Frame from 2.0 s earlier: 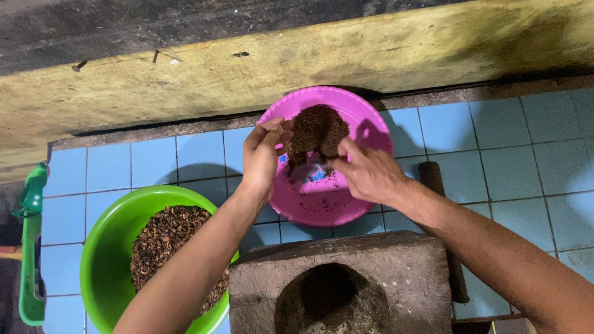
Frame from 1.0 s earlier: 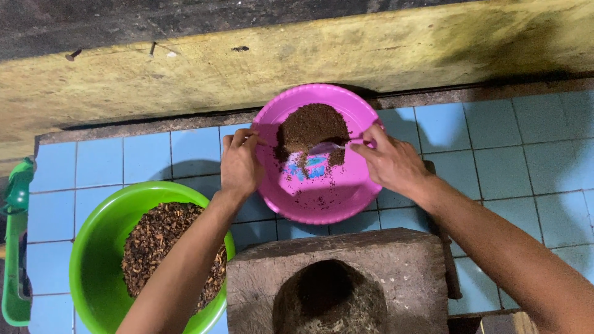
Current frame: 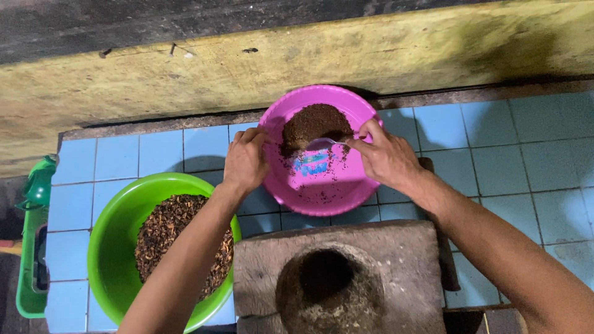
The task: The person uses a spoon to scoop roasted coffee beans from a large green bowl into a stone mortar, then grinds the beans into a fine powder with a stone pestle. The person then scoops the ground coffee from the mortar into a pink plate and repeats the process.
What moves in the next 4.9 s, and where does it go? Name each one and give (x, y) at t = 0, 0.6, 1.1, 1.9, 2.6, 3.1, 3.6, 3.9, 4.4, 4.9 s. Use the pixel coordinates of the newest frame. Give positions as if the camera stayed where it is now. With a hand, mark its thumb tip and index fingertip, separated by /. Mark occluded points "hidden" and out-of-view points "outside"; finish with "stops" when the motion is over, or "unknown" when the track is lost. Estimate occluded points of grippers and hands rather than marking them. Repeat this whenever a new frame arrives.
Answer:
metal spoon: (338, 143) (361, 267) (350, 291) (354, 312) outside outside outside (359, 326) outside outside
stone mortar block: (336, 282) (336, 282) (338, 270) (341, 300) (343, 316) (340, 312) stops
left hand: (260, 150)/(271, 144) (312, 222)/(317, 218) (321, 234)/(314, 221) (329, 265)/(322, 253) (333, 283)/(327, 271) (331, 276)/(322, 272) (331, 273)/(325, 262) stops
right hand: (365, 149)/(352, 145) (413, 282)/(389, 273) (378, 299)/(372, 293) outside outside outside outside outside outside outside

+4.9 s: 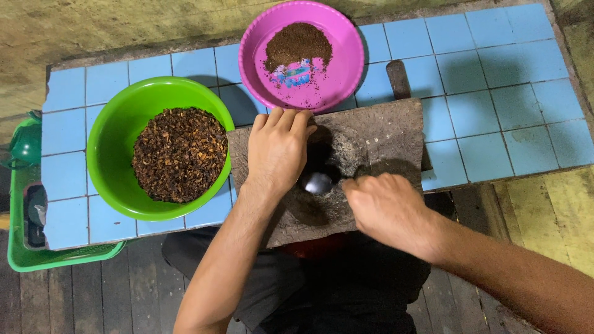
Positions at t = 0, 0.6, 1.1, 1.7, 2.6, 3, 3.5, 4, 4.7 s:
metal spoon: (333, 184) (338, 168) (337, 165) (333, 156) (328, 178) (335, 161) (335, 166) (333, 170) (336, 162)
right hand: (357, 191)/(353, 191) (359, 181)/(362, 189) (356, 176)/(351, 174) (353, 165)/(346, 162) (348, 188)/(342, 184) (352, 173)/(345, 166) (358, 180)/(349, 175) (355, 181)/(349, 177) (352, 178)/(354, 178)

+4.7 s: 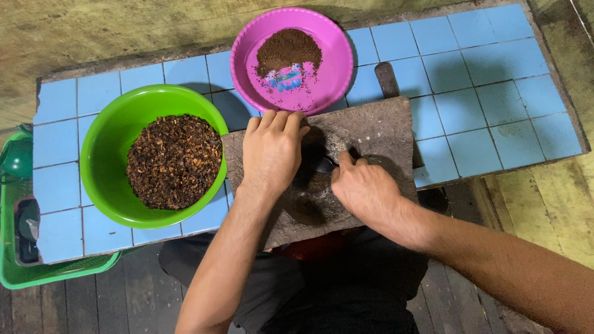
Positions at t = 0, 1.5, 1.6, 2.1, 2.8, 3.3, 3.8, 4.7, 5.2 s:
metal spoon: (330, 163) (329, 195) (327, 198) (328, 184) (336, 139) (317, 74) (308, 18) (320, 27) (342, 137)
stone mortar block: (320, 171) (322, 173) (322, 172) (319, 159) (318, 160) (318, 160) (318, 160) (318, 160) (320, 154)
left hand: (307, 130)/(300, 118) (312, 134)/(304, 120) (311, 133)/(303, 121) (300, 116)/(294, 108) (235, 78)/(271, 70) (246, 72)/(287, 59) (240, 23)/(270, 15) (265, 67)/(262, 73) (296, 101)/(284, 108)
right hand: (347, 178)/(349, 178) (350, 200)/(355, 206) (350, 200)/(353, 206) (353, 184)/(357, 186) (370, 137)/(372, 143) (350, 70)/(350, 75) (336, 14)/(333, 20) (339, 29)/(336, 31) (374, 148)/(368, 140)

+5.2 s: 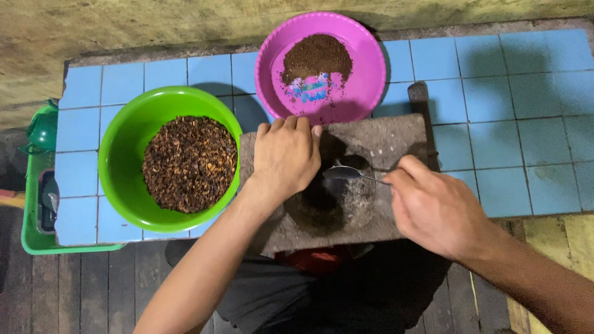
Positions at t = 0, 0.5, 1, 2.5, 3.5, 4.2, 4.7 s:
metal spoon: (362, 176) (355, 190) (342, 195) (341, 205) (339, 226) (349, 201) (350, 198)
stone mortar block: (336, 184) (335, 190) (335, 194) (338, 201) (339, 207) stops
left hand: (318, 130)/(305, 134) (312, 127)/(307, 140) (319, 168)/(301, 148) (317, 171)/(315, 153) (321, 172)/(315, 158) (306, 177)/(318, 162) (306, 180)/(318, 161)
right hand: (396, 196)/(391, 184) (388, 215)/(386, 216) (365, 217)/(360, 212) (366, 221)/(355, 216) (360, 262)/(354, 256) (362, 223)/(357, 216) (374, 222)/(369, 216)

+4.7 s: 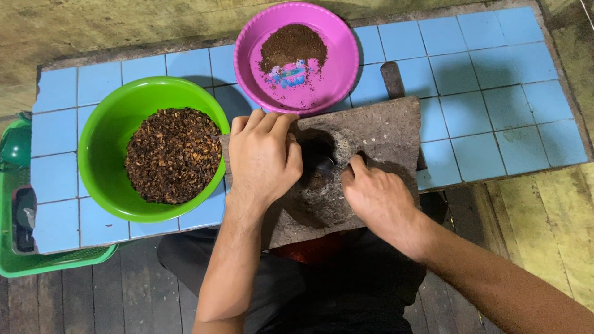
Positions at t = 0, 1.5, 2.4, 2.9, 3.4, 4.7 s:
metal spoon: (334, 165) (336, 178) (326, 191) (321, 193) (334, 162) (339, 167)
stone mortar block: (323, 171) (329, 171) (326, 168) (324, 158) (325, 145) (323, 168)
left hand: (289, 140)/(298, 121) (290, 139)/(299, 123) (289, 138)/(299, 122) (285, 122)/(294, 111) (284, 109)/(291, 100) (298, 143)/(299, 122)
right hand: (358, 184)/(354, 181) (362, 200)/(358, 197) (359, 209)/(346, 200) (356, 200)/(343, 200) (368, 169)/(357, 169) (362, 184)/(358, 179)

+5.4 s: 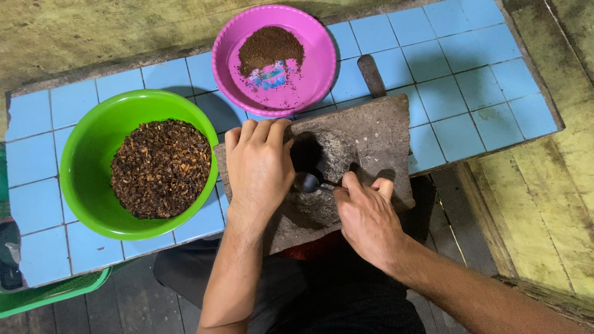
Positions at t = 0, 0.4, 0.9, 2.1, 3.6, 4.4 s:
metal spoon: (321, 185) (316, 197) (320, 178) (300, 19) (310, 29) (262, 111)
stone mortar block: (316, 172) (313, 168) (310, 151) stops
left hand: (288, 145)/(289, 124) (286, 137)/(283, 122) (279, 118)/(275, 103) (234, 18)/(266, 8) (254, 72)/(255, 66) (200, 115)/(209, 103)
right hand: (348, 210)/(343, 204) (352, 218)/(334, 202) (357, 190)/(346, 186) (344, 19)/(322, 20) (346, 28)/(336, 31) (299, 101)/(284, 93)

